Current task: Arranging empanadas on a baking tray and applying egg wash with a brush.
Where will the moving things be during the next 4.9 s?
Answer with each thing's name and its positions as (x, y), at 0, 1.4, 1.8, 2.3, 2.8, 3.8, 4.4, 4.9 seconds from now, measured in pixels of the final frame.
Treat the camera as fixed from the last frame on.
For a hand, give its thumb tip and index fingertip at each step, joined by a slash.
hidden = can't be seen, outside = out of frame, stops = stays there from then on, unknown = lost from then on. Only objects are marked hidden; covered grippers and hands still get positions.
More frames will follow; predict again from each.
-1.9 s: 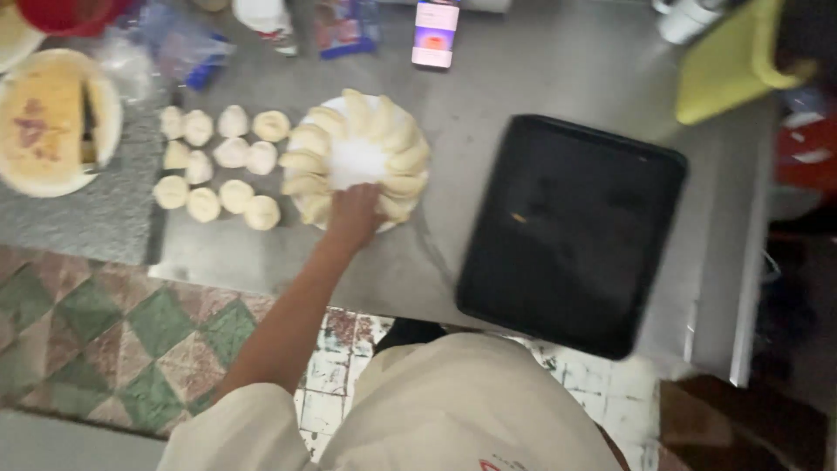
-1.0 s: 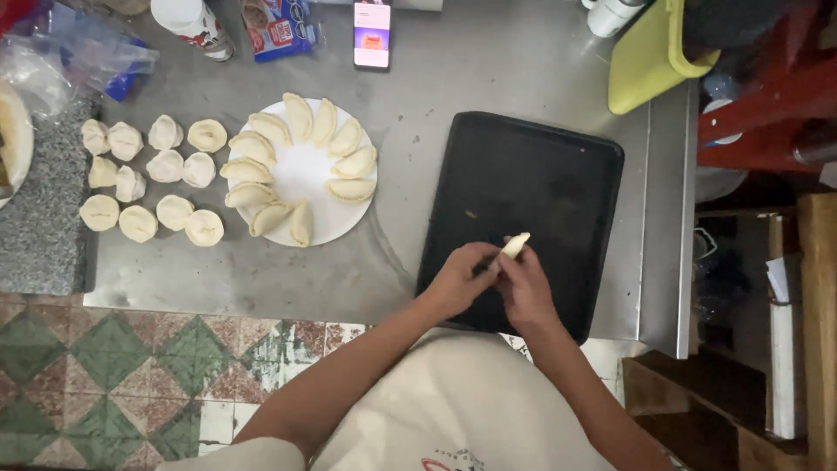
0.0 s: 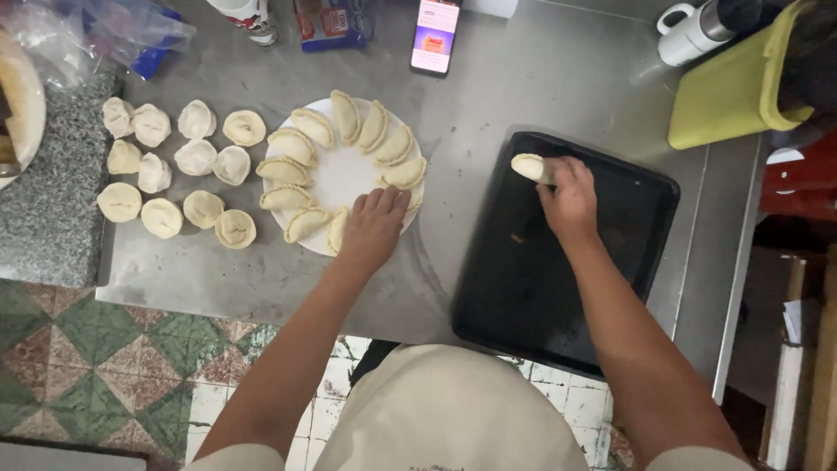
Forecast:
crescent empanada: (409, 200) (527, 205) stops
crescent empanada: (337, 232) (337, 232) (337, 232) (337, 232) (337, 232) (372, 243) (517, 226) (538, 229)
left hand: (396, 224)/(405, 196) (448, 253)/(453, 237) (424, 279)/(428, 265) (415, 280)/(420, 265) (387, 265)/(393, 252) (380, 237)/(371, 216) (398, 225)/(396, 206) (399, 192)/(400, 164)
right hand: (538, 187)/(546, 165) (525, 218)/(533, 198) (529, 213)/(537, 190) (535, 180)/(539, 162) (532, 193)/(541, 179) (479, 270)/(482, 246) (529, 234)/(534, 224) (550, 221)/(554, 209)

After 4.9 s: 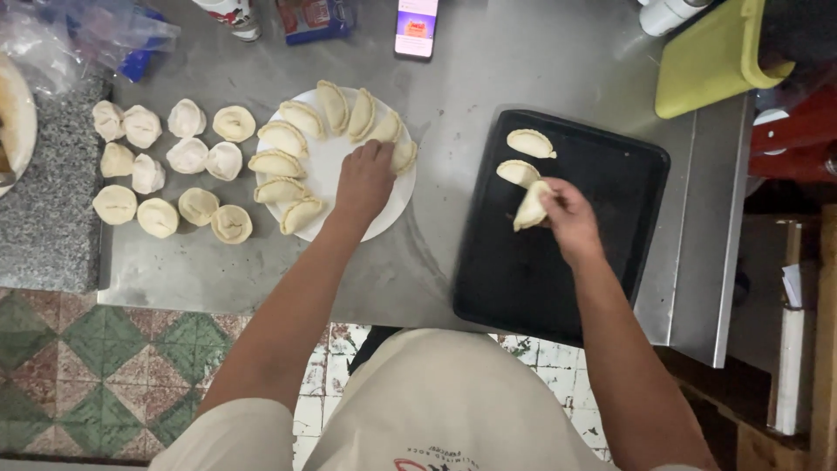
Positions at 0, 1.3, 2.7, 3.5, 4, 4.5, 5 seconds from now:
crescent empanada: (531, 205) (505, 205) stops
crescent empanada: (402, 157) (479, 229) (504, 240) stops
crescent empanada: (301, 215) (301, 215) (415, 254) (492, 267) stops
crescent empanada: (280, 191) (280, 191) (280, 191) (287, 188) (291, 194) (468, 286) (494, 296)
left hand: (390, 177)/(390, 149) (477, 238)/(466, 227) (403, 260)/(407, 240) (287, 203)/(272, 179) (290, 210)/(272, 179) (457, 293)/(458, 264) (473, 299)/(480, 290)
right hand: (542, 196)/(545, 184) (479, 247)/(491, 219) (492, 280)/(493, 260) (511, 274)/(513, 261) (528, 290)/(531, 276) (485, 307)/(490, 278) (501, 306)/(504, 290)

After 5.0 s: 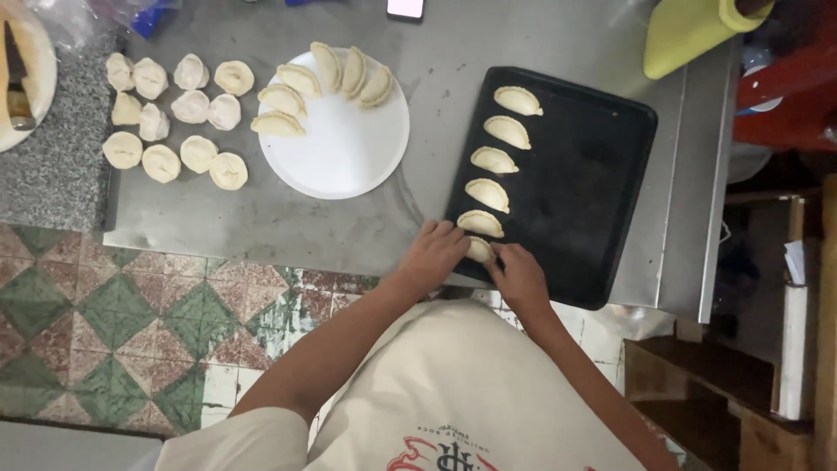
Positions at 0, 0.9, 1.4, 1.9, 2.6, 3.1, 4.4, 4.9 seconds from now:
round empanada: (228, 171) (228, 171) (221, 186) (409, 187) (600, 138) stops
round empanada: (197, 153) (197, 153) (210, 168) (308, 162) (567, 125) (575, 124) (562, 121) (562, 121)
left hand: (458, 254)/(465, 244) (198, 165)/(188, 144) (218, 178)/(204, 163) (313, 169)/(303, 145) (564, 124)/(562, 109) (566, 125)/(579, 110) (202, 205)/(190, 196) (190, 170)/(176, 172)
right hand: (485, 260)/(489, 247) (366, 231)/(371, 208) (235, 191)/(239, 171) (418, 193)/(425, 172) (603, 143)/(615, 133) (621, 139)/(626, 127) (387, 159)/(382, 139) (229, 124)/(241, 109)

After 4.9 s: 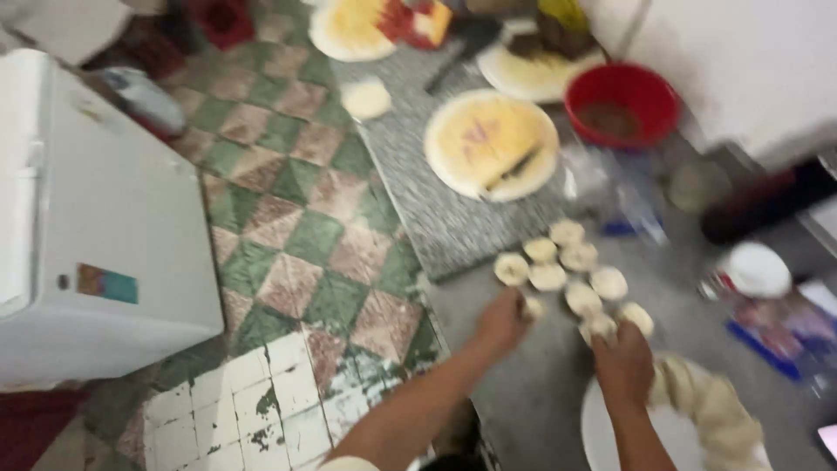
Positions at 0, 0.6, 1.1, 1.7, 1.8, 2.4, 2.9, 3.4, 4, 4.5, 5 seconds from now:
round empanada: (530, 309) (543, 349) outside outside outside outside outside stops
pale round empanada: (598, 327) (595, 357) outside outside outside outside outside stops
left hand: (528, 316)/(519, 307) (547, 347)/(542, 335) outside outside outside outside outside outside outside outside outside
right hand: (597, 335)/(612, 332) (595, 364)/(606, 350) outside outside outside outside outside outside outside outside outside

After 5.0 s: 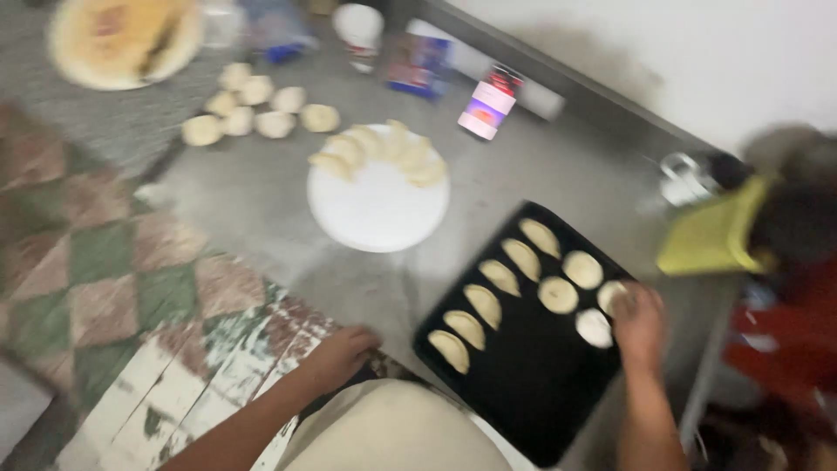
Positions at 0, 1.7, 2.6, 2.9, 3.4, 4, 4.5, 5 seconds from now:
round empanada: (201, 130) (215, 153) (499, 310) (535, 321) (544, 317) (535, 316) stops
round empanada: (319, 118) (364, 143) (573, 355) (561, 347) (573, 345) stops
left hand: (364, 353)/(378, 345) (214, 163)/(213, 142) (497, 318)/(505, 294) (531, 315)/(535, 298) (534, 312)/(548, 300) (453, 300)/(464, 291) (249, 186)/(249, 175) (242, 120)/(234, 119)
right hand: (619, 299)/(620, 285) (360, 152)/(369, 137) (555, 358)/(577, 345) (558, 347)/(575, 338) (586, 348)/(592, 336) (562, 357)/(568, 347) (406, 251)/(404, 240) (290, 127)/(309, 129)

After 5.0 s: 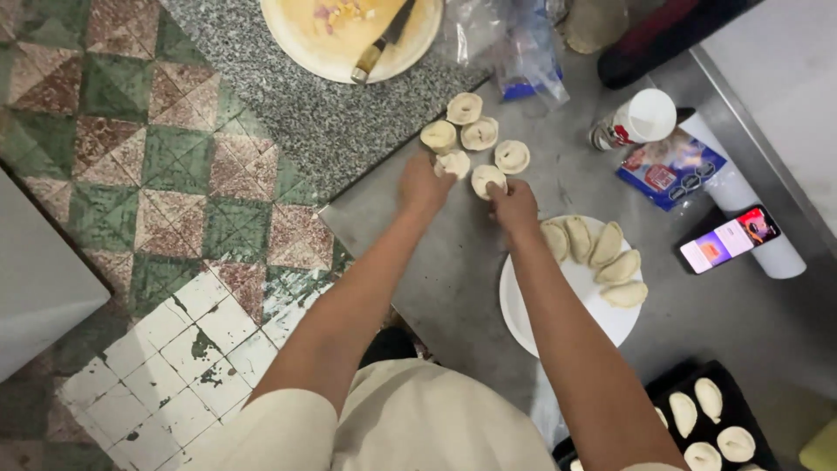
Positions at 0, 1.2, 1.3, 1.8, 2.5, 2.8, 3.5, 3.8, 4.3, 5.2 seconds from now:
pale round empanada: (452, 164) (605, 456) outside (619, 469) outside stops
pale round empanada: (488, 181) outside outside outside outside stops
round empanada: (438, 135) (438, 135) (438, 135) (438, 135) (438, 135) (438, 135) (437, 132) (443, 151) (474, 269) outside
pale round empanada: (511, 156) (511, 156) (511, 156) (511, 156) (511, 156) (511, 156) (504, 152) (495, 153) (528, 343) outside
left hand: (451, 171)/(435, 159) (609, 451)/(623, 446) (623, 470)/(631, 469) (623, 466)/(626, 454) outside (597, 431)/(608, 430) (431, 132)/(431, 110) (438, 159)/(442, 139) (471, 269)/(471, 252) outside
right hand: (488, 184)/(499, 184) outside outside outside outside outside (508, 164)/(523, 160) (491, 164)/(508, 152) (522, 352)/(540, 334) outside

